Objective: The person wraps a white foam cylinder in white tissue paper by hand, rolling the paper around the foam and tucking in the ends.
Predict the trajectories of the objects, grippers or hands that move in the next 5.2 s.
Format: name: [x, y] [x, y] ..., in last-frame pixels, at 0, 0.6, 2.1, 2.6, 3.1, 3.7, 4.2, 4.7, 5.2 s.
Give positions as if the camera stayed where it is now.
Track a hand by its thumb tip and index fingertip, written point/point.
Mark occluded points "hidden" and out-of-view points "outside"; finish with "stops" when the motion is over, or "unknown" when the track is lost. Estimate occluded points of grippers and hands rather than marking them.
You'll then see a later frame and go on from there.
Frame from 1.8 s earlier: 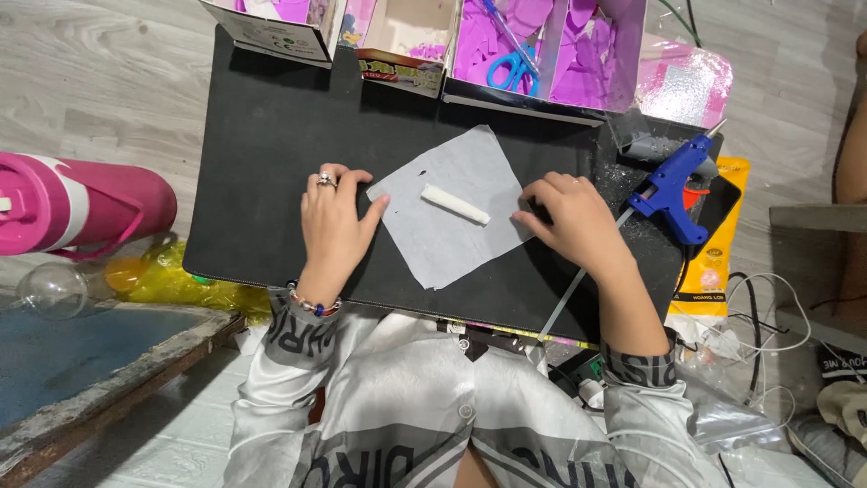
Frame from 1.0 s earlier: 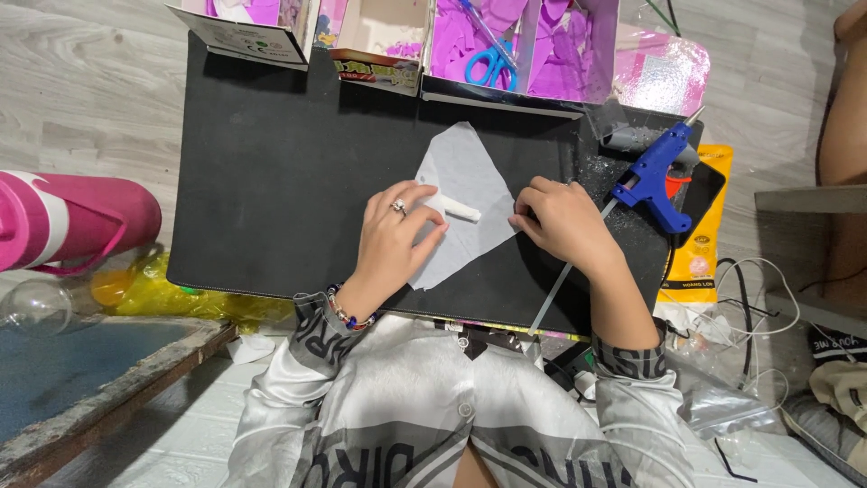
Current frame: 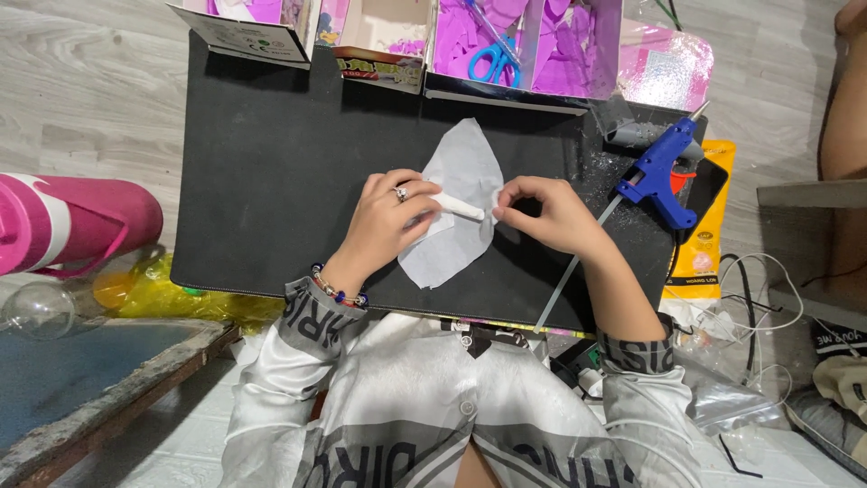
left hand: [431, 212]/[437, 211] [434, 215]/[435, 206] [429, 209]/[432, 205] [428, 210]/[432, 204] [429, 209]/[433, 204] [430, 209]/[434, 200] [428, 214]/[448, 203] [428, 213]/[448, 203] [437, 207]/[441, 190]
right hand: [498, 213]/[497, 211] [466, 204]/[457, 201] [485, 200]/[470, 194] [480, 201]/[477, 198] [468, 193]/[468, 193] [465, 208]/[462, 192] [464, 215]/[458, 182] [472, 202]/[469, 181] [461, 208]/[462, 195]

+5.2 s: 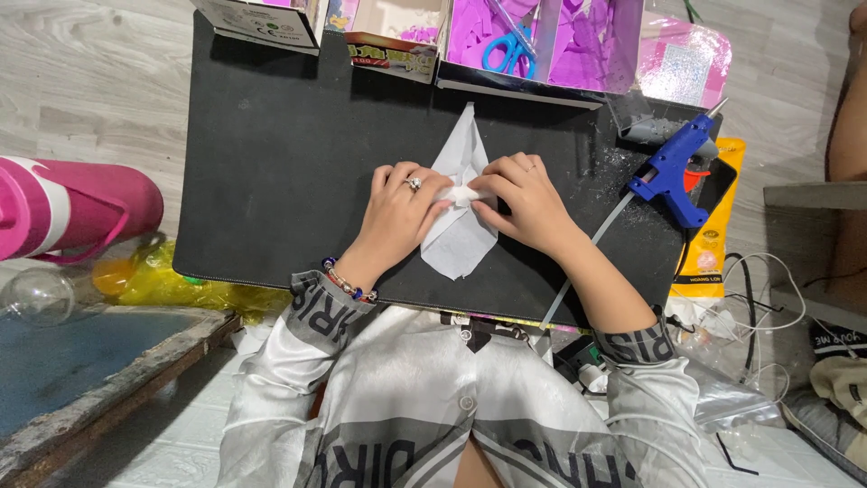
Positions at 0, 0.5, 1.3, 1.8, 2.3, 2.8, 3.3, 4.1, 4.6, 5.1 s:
white tissue paper sheet: [461, 198] [459, 195] [461, 198] [461, 197] [461, 196] [459, 192] [460, 189] [461, 168] stops
left hand: [448, 200]/[452, 183] [453, 204]/[456, 185] [448, 201]/[451, 202] [430, 203]/[446, 203] [426, 207]/[443, 206] [423, 219]/[437, 212] [422, 204]/[435, 200] [426, 188]/[440, 167] [422, 177]/[438, 150] [431, 169]/[437, 144]
right hand: [472, 203]/[473, 189] [471, 200]/[469, 189] [473, 200]/[474, 192] [507, 199]/[485, 197] [493, 214]/[494, 209] [495, 202]/[493, 199] [496, 197]/[498, 195] [493, 177]/[496, 173] [499, 173]/[503, 168] [497, 176]/[498, 173]

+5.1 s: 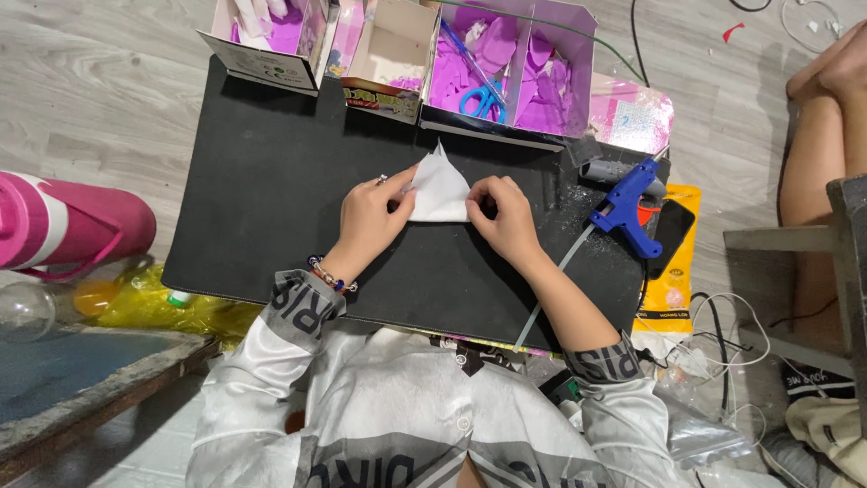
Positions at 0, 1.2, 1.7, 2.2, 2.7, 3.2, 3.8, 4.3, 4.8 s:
left hand: [411, 192]/[416, 171] [438, 219]/[429, 205] [427, 208]/[425, 197] [415, 201]/[414, 193] [409, 206]/[401, 200] [403, 201]/[400, 198] [408, 194]/[409, 189] [412, 198]/[408, 197] [423, 209]/[418, 190]
right hand: [470, 202]/[471, 199] [469, 200]/[454, 185] [453, 213]/[454, 205] [451, 205]/[454, 199] [456, 207]/[467, 202] [466, 200]/[466, 198] [464, 204]/[467, 200] [463, 207]/[465, 205] [456, 203]/[455, 197]

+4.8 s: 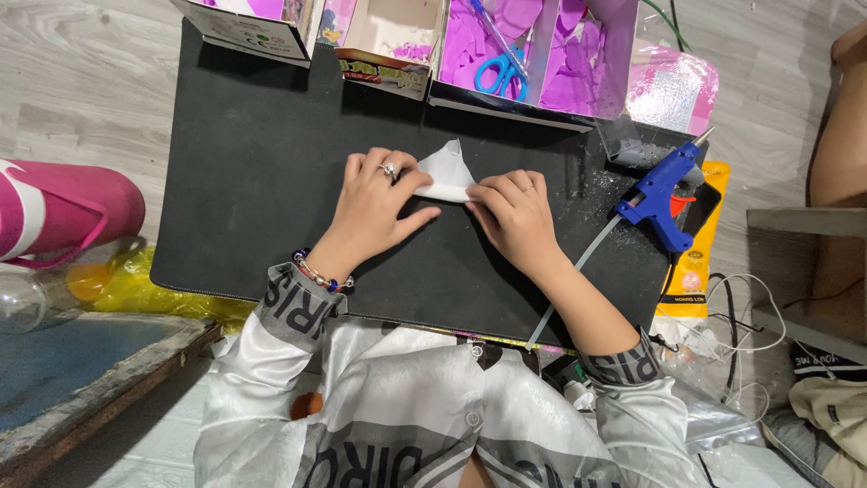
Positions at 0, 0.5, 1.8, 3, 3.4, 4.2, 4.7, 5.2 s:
white tissue paper sheet: [446, 176] [451, 175] [450, 163] [456, 154] [458, 150] [491, 173] [495, 178] [499, 178]
left hand: [434, 207]/[428, 186] [441, 197]/[439, 186] [429, 181]/[429, 170] [436, 150]/[439, 144] [435, 154]/[437, 147] [479, 183]/[484, 184] [489, 198]/[489, 192] [492, 188]/[491, 200]
right hand: [471, 199]/[470, 193] [472, 196]/[466, 186] [470, 178]/[466, 173] [473, 163]/[474, 156] [480, 157]/[476, 148] [481, 185]/[480, 169] [486, 189]/[479, 178] outside/[853, 236]

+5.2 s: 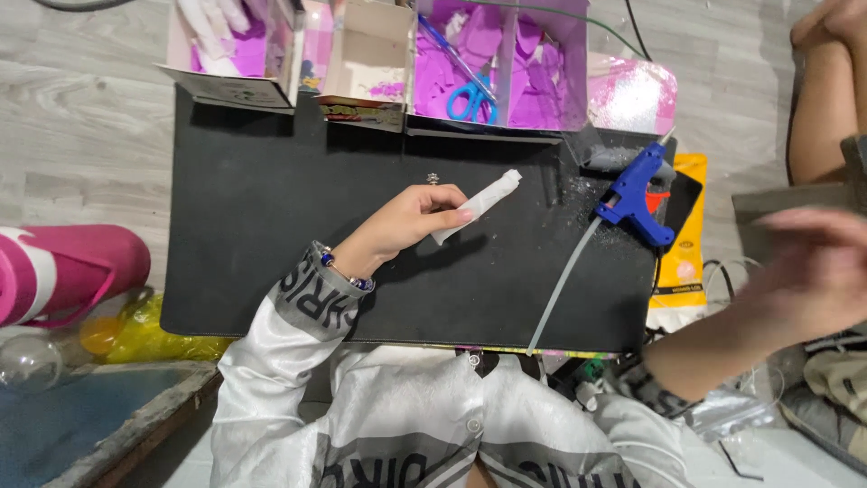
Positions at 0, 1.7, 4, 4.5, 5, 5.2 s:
white tissue paper sheet: [477, 205] [499, 240] [420, 208] [420, 208] [420, 208] [425, 203]
left hand: [471, 215]/[472, 225] [501, 238]/[495, 229] unknown
right hand: [839, 250]/[799, 226] [735, 281]/[758, 273] [307, 412]/[311, 410] outside outside [362, 211]/[368, 225]

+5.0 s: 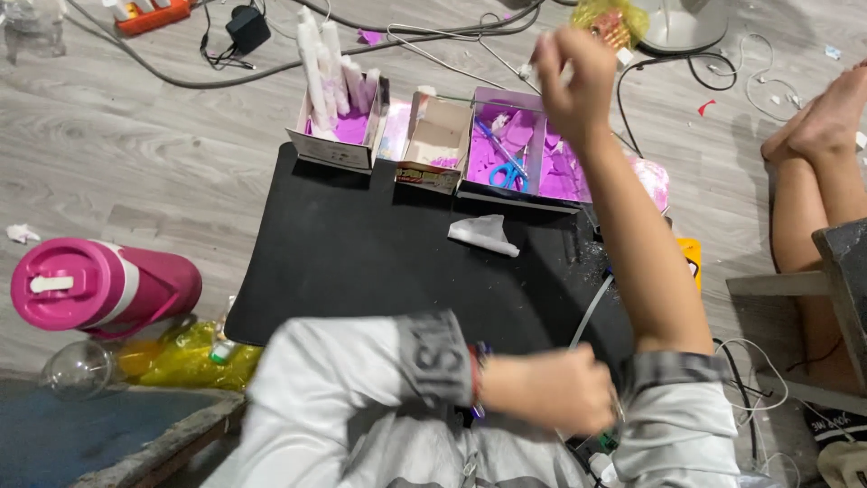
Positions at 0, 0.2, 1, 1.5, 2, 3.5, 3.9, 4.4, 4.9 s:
white tissue paper sheet: [482, 235] [482, 234] [482, 232] [481, 236] [478, 244] [478, 283] [481, 272] stops
left hand: [596, 406]/[584, 414] [552, 252]/[534, 265] [461, 229]/[455, 217] [465, 232]/[460, 224] [466, 226]/[463, 226] [483, 273]/[475, 234] [441, 259]/[459, 241] [452, 269]/[449, 259] [468, 289]/[463, 269]
right hand: [545, 44]/[541, 80] [437, 233]/[437, 246] [505, 247]/[510, 245] [496, 266]/[502, 245] [488, 272]/[492, 267] [484, 290]/[490, 277] [515, 285]/[522, 284] [509, 280]/[528, 283] [515, 281]/[527, 268]

